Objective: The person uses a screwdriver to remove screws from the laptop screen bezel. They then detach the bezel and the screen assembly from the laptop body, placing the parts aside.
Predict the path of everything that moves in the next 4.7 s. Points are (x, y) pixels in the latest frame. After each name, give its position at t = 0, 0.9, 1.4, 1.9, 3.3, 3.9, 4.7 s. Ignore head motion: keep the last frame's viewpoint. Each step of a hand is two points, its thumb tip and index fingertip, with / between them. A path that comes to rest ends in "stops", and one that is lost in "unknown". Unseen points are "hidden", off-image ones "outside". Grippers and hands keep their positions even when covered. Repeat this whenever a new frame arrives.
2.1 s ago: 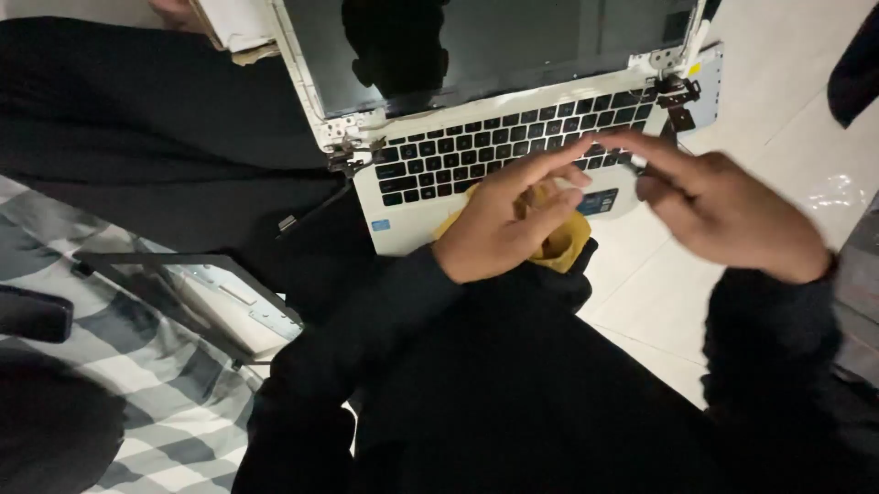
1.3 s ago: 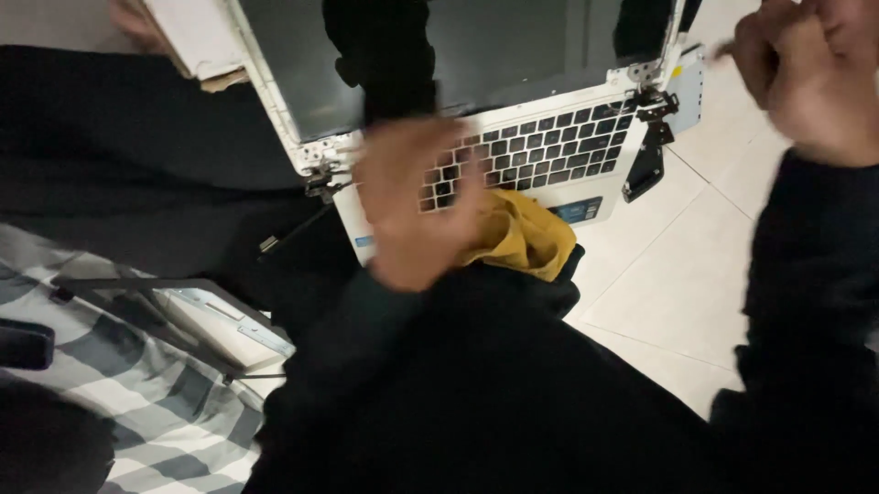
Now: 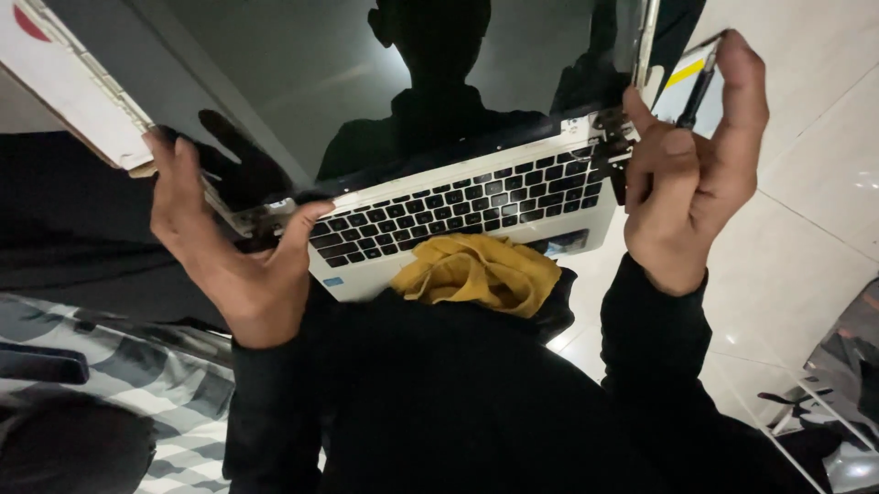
black precision screwdriver: (698, 91) (707, 93) (694, 92) (674, 98) (630, 146) (624, 140) (622, 149)
laptop screen assembly with white frame: (385, 89) (277, 62) (428, 88) (416, 94) (380, 123) stops
left hand: (336, 201)/(179, 148) outside unknown
right hand: (679, 132)/(732, 51) (685, 129)/(745, 50) (677, 124)/(739, 50) (678, 150)/(683, 55) (633, 161)/(588, 106) (613, 131)/(627, 147) (640, 168)/(653, 152)

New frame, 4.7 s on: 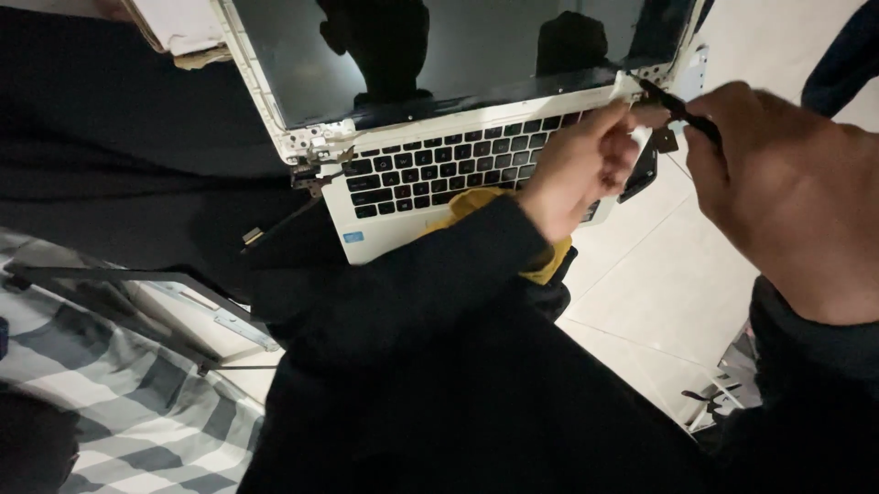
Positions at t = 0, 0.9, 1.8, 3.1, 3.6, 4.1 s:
left hand: (618, 103)/(654, 124) (582, 114)/(605, 117) stops
right hand: (692, 123)/(704, 110) (686, 122)/(697, 112) (677, 109)/(688, 107) (680, 92)/(698, 113) (673, 105)/(688, 92) (679, 111)/(687, 100)

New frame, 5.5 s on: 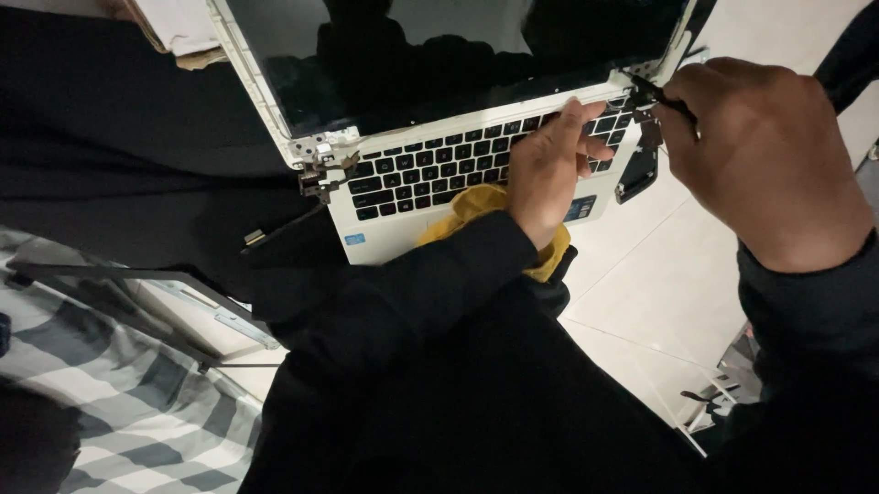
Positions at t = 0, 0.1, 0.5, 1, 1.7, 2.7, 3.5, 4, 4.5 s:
black precision screwdriver: (665, 99) (664, 95) (689, 101) (595, 164) (595, 172) (468, 226) (470, 258) (462, 251) (471, 214)
left hand: (576, 107)/(605, 109) (577, 107)/(605, 108) (586, 102)/(616, 103) outside outside (338, 200)/(313, 195) (383, 251)/(363, 239) (393, 217)/(385, 200) (405, 159)/(417, 138)
right hand: (666, 98)/(680, 112) (669, 95)/(685, 113) (677, 105)/(688, 115) (608, 185)/(607, 192) (601, 191)/(599, 211) (465, 233)/(451, 205) (456, 261)/(438, 248) (456, 257)/(437, 234) (471, 223)/(456, 184)

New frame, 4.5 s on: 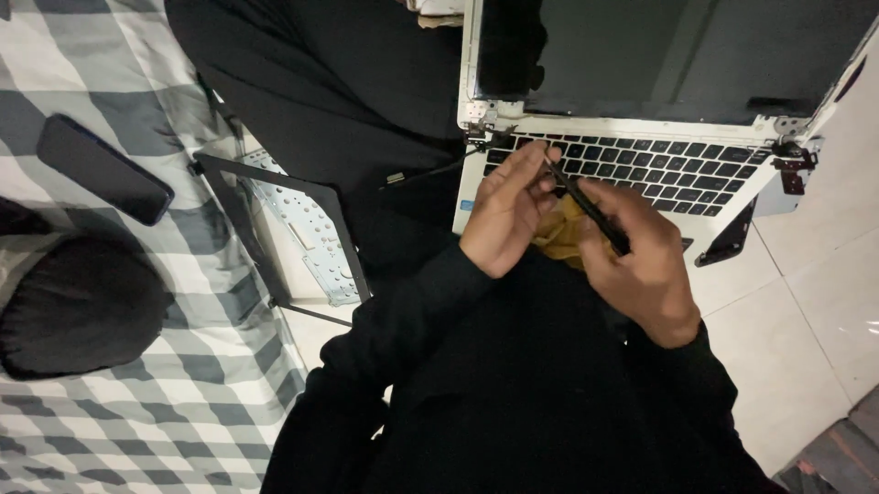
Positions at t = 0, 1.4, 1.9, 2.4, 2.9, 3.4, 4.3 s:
black precision screwdriver: (588, 207) (566, 160) (556, 158) (550, 157) (548, 152) (535, 140) (535, 116)
left hand: (537, 156)/(549, 144) (535, 165)/(523, 115) (543, 173)/(515, 114) (538, 174)/(509, 114) (531, 172)/(511, 112) (523, 169)/(511, 119) (484, 92)/(466, 73)
right hand: (584, 215)/(583, 179) (567, 172)/(567, 154) (558, 166)/(556, 152) (556, 163)/(560, 152) (554, 161)/(560, 155) (539, 160)/(546, 144) (547, 133)/(561, 136)

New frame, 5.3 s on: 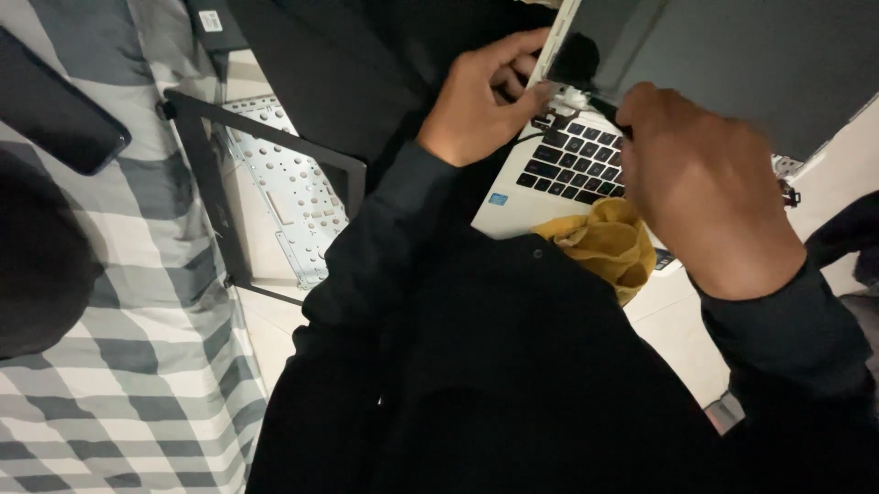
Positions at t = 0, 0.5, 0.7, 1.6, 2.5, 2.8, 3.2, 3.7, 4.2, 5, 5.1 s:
black precision screwdriver: (608, 111) (610, 115) (617, 120) (613, 117) (619, 119) (605, 106) (600, 100) (599, 100) (592, 102) (612, 196) (611, 187)
laptop screen assembly with white frame: (714, 58) (720, 56) (717, 54) (720, 58) (715, 56) (712, 59) (712, 59) (712, 61) (716, 67) (757, 82) (739, 89)
left hand: (546, 87)/(557, 30) (545, 96)/(554, 31) (544, 97)/(554, 32) (543, 96)/(552, 37) (543, 97)/(555, 37) (541, 97)/(554, 37) (540, 95)/(551, 34) (539, 96)/(553, 34) (538, 90)/(554, 31) (547, 145)/(546, 128) (531, 139)/(538, 132)
right hand: (632, 138)/(639, 130) (631, 141)/(641, 143) (625, 145)/(643, 134) (622, 142)/(644, 134) (623, 140)/(632, 125) (629, 132)/(633, 146) (649, 131)/(632, 129) (648, 135)/(633, 137) (642, 134)/(628, 161) (604, 202)/(611, 193) (604, 196)/(612, 188)

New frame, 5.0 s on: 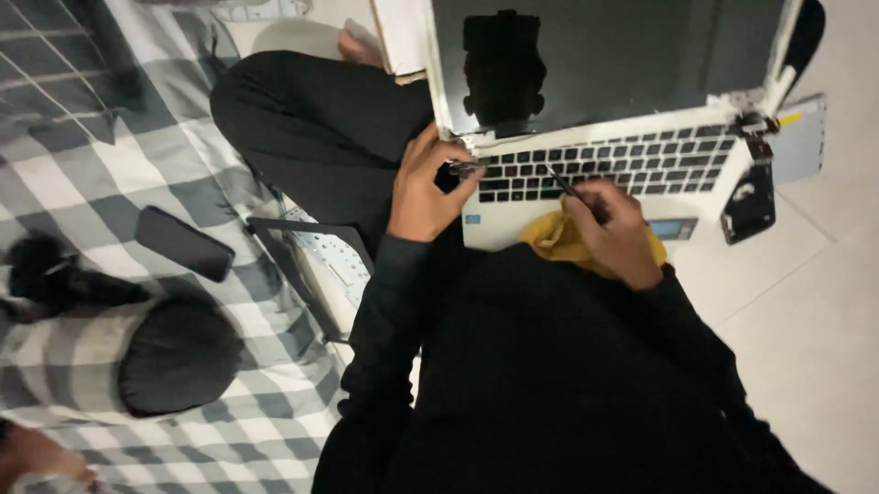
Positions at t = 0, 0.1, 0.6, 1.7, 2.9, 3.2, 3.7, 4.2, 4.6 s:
black precision screwdriver: (569, 189) (566, 182) (577, 172) (591, 173) (760, 123) (749, 105) (729, 106) (739, 84) (753, 90)
laptop screen assembly with white frame: (611, 58) (606, 66) (572, 14) outside outside outside outside outside outside
left hand: (479, 170)/(468, 159) (472, 168)/(468, 163) (456, 155)/(443, 151) (444, 126)/(435, 114) (473, 159)/(475, 139) (459, 139)/(421, 104) (461, 115)/(404, 57) (459, 99)/(404, 59) (350, 106)/(335, 86)
right hand: (563, 197)/(568, 186) (560, 192)/(569, 182) (573, 173)/(571, 182) (592, 162)/(574, 159) (741, 112)/(749, 81) (729, 90)/(736, 65) (731, 80)/(725, 85) (725, 67)/(738, 32) (740, 85)/(758, 34)

